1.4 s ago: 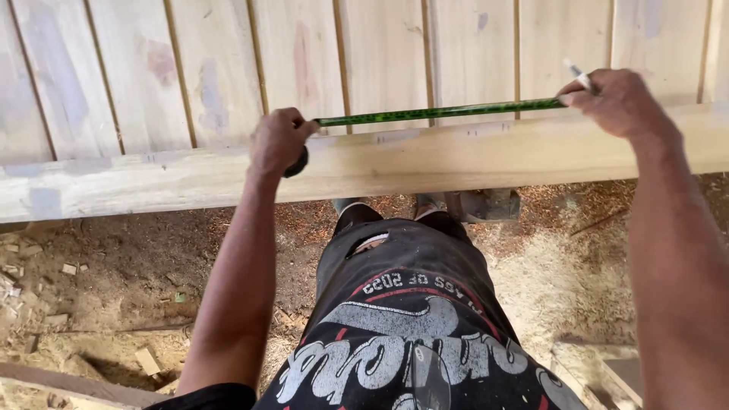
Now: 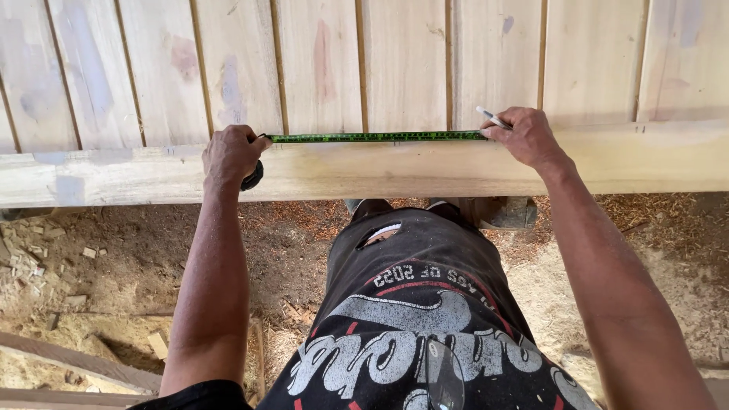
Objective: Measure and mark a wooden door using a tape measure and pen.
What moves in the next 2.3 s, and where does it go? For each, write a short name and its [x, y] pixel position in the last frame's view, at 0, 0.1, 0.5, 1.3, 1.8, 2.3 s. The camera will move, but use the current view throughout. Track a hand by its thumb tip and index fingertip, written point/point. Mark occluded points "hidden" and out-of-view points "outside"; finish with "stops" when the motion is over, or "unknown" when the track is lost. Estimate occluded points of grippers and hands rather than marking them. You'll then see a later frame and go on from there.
white pen: [494, 118] [495, 120] [494, 121] [408, 155] [407, 155] [400, 156]
right hand: [486, 133]/[486, 127] [487, 133]/[486, 127] [492, 132]/[486, 128] [383, 152]/[383, 154] [380, 148]/[384, 149] [373, 148]/[377, 151]

